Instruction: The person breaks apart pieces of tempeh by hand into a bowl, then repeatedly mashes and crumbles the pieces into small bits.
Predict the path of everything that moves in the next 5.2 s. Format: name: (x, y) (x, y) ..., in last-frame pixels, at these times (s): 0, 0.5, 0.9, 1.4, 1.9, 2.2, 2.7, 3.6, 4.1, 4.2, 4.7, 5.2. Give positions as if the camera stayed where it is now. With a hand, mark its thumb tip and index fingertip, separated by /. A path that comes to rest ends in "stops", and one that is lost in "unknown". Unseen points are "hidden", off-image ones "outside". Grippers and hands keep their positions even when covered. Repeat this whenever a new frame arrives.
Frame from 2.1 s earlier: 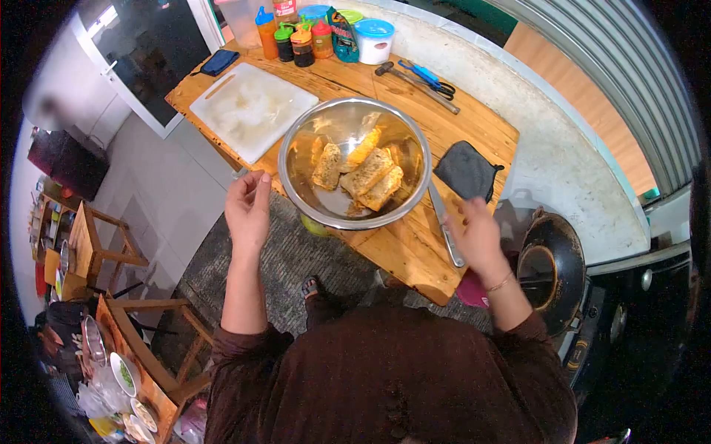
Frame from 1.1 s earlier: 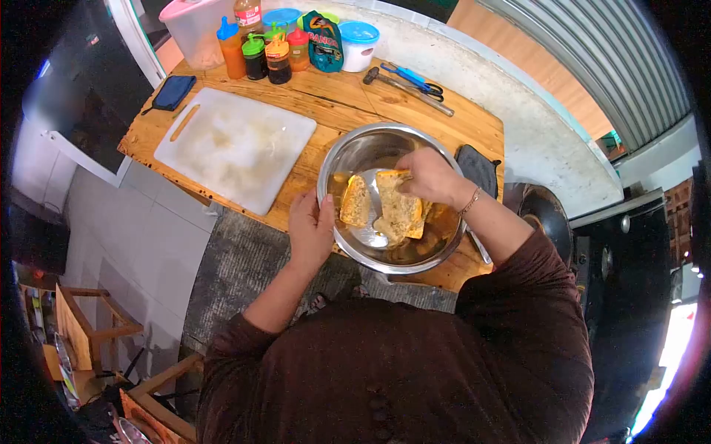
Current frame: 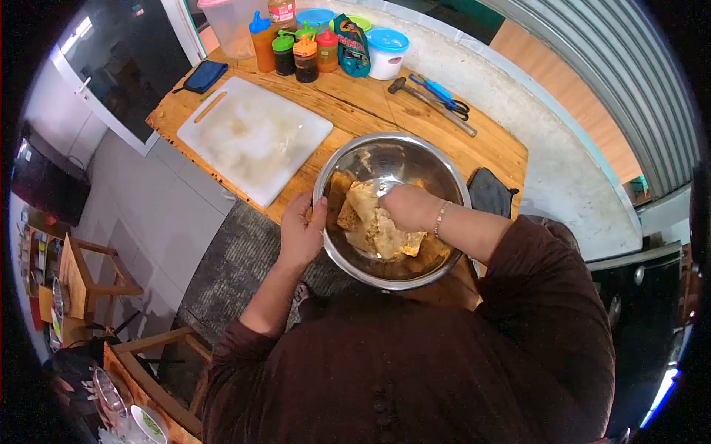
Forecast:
tempeh pieces: (379, 224) (370, 222) (371, 229) (388, 226) (382, 235) (389, 232) (383, 234) (384, 239) (389, 240) (390, 240) (392, 240) (398, 220)
right hand: (400, 216)/(389, 211) (399, 237)/(373, 193) (376, 226)/(371, 217) (366, 217)/(368, 186) (350, 210)/(356, 191) (383, 219)/(386, 199) (392, 229)/(385, 225) (360, 205)/(353, 189) (368, 225)/(364, 202) (359, 237)/(350, 205) (369, 216)/(367, 205) (371, 254)/(359, 241)

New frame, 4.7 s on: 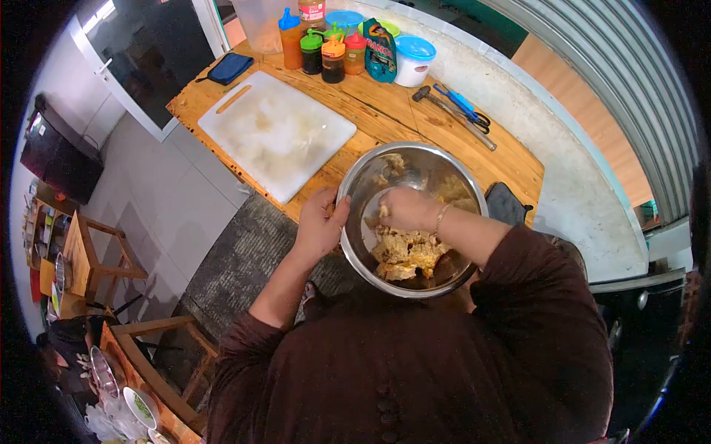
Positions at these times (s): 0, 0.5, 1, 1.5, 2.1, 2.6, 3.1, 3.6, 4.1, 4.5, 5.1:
tempeh pieces: (408, 246) (415, 227) (406, 245) (401, 239) (405, 241) (393, 243) (400, 248) (398, 241) (398, 241) (403, 239) (404, 251)
right hand: (387, 221)/(385, 210) (386, 259)/(375, 245) (400, 240)/(397, 227) (437, 253)/(408, 214) (413, 223)/(406, 193) (411, 270)/(390, 213) (400, 232)/(393, 226) (411, 246)/(386, 213) (414, 238)/(411, 233) (414, 217)/(416, 216) (379, 248)/(366, 209)

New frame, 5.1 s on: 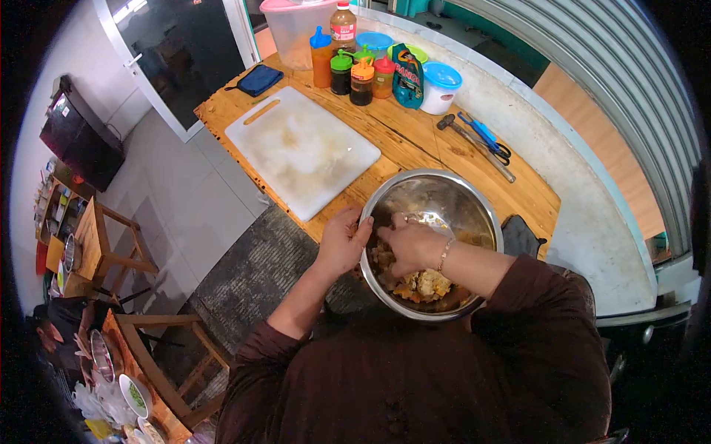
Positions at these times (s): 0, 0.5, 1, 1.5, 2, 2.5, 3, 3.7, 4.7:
stainless steel mixing bowl: (430, 244) (430, 249) (421, 243) (418, 237) (420, 234) (414, 232) (407, 224) (407, 224) (402, 217)
tempeh pieces: (418, 277) (418, 272) (404, 263) (404, 263) (400, 249) (395, 254) (391, 243) (391, 238) (391, 236)
left hand: (370, 220)/(368, 219) (370, 223)/(368, 222) (358, 226)/(352, 226) (356, 232)/(348, 229) (360, 188)/(352, 188) (361, 193)/(360, 186) (309, 209)/(316, 204) (326, 217)/(326, 223) (347, 207)/(342, 199)
right hand: (394, 273)/(384, 234) (408, 246)/(405, 239) (421, 293)/(411, 225) (408, 241)/(403, 232) (421, 249)/(433, 229) (410, 253)/(413, 225) (402, 233)/(400, 205) (392, 250)/(435, 210) (400, 237)/(402, 214)

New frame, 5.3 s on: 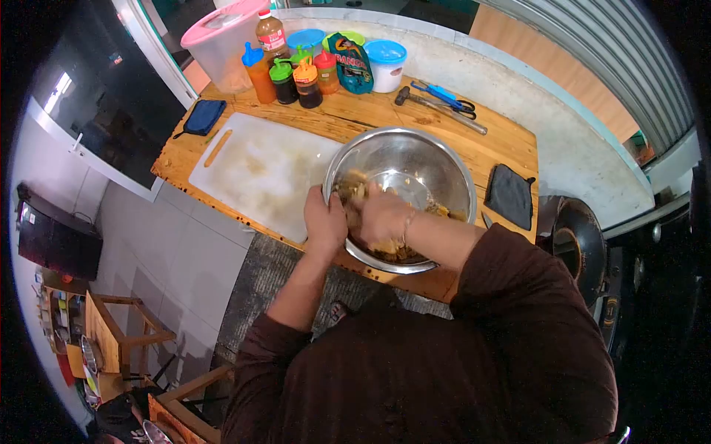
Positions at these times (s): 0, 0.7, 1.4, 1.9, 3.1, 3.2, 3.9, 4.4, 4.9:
left hand: (334, 194)/(330, 190) (338, 231)/(321, 218) (325, 209)/(320, 197) (324, 196)/(317, 188) (330, 194)/(325, 171) (328, 194)/(324, 172) (328, 193)/(323, 171) (321, 192)/(318, 170) (322, 189)/(318, 170)
right hand: (363, 229)/(360, 209) (376, 231)/(372, 211) (388, 245)/(373, 223) (388, 204)/(398, 190) (401, 263)/(395, 208) (394, 245)/(385, 217) (397, 195)/(411, 188) (382, 256)/(350, 239) (370, 207)/(380, 202)

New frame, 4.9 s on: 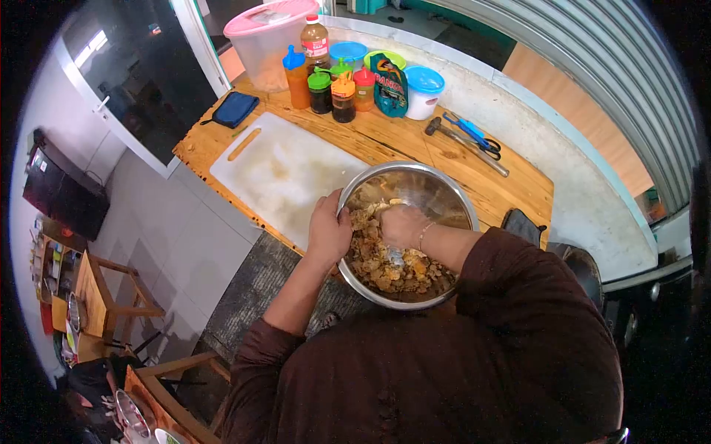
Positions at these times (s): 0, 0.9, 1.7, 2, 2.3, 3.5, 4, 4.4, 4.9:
tempeh pieces: (392, 253) (396, 246) (405, 241) (396, 245) (388, 243) (394, 241) (393, 246) (401, 250) (404, 244)
left hand: (344, 209)/(343, 189) (345, 212)/(341, 191) (350, 210)/(346, 183) (350, 217)/(346, 187) (346, 208)/(345, 180) stops
right hand: (386, 232)/(395, 228) (379, 244)/(381, 241) (363, 238)/(370, 223) (378, 225)/(386, 229) (399, 268)/(395, 227) (389, 266)/(371, 251) (377, 235)/(382, 234) (376, 205)/(383, 198) (371, 243)/(373, 241)

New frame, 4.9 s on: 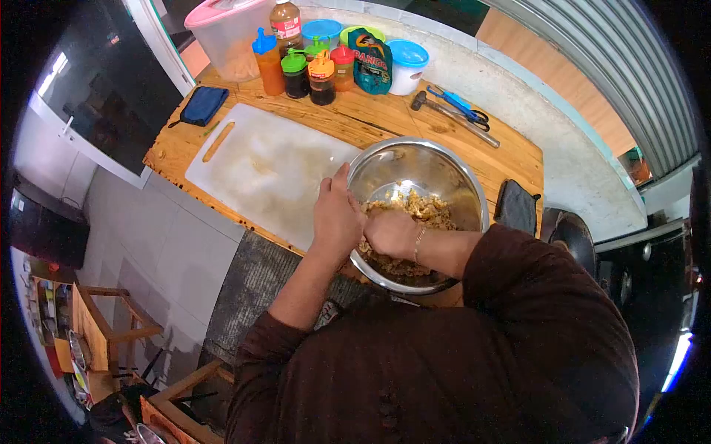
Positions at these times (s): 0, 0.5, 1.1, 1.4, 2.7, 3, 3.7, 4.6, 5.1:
left hand: (347, 197)/(343, 166) (340, 208)/(325, 180) (351, 198)/(345, 183) (350, 203)/(343, 186) (353, 196)/(350, 175) (353, 201)/(347, 177) (361, 184)/(347, 161) (358, 198)/(353, 172) (357, 196)/(352, 169)
right hand: (373, 232)/(373, 229) (392, 220)/(409, 211) (368, 228)/(375, 205) (374, 230)/(373, 222) (368, 250)/(363, 230) (373, 220)/(378, 217) (417, 231)/(438, 220) (383, 198)/(390, 197) (392, 184)/(392, 183)

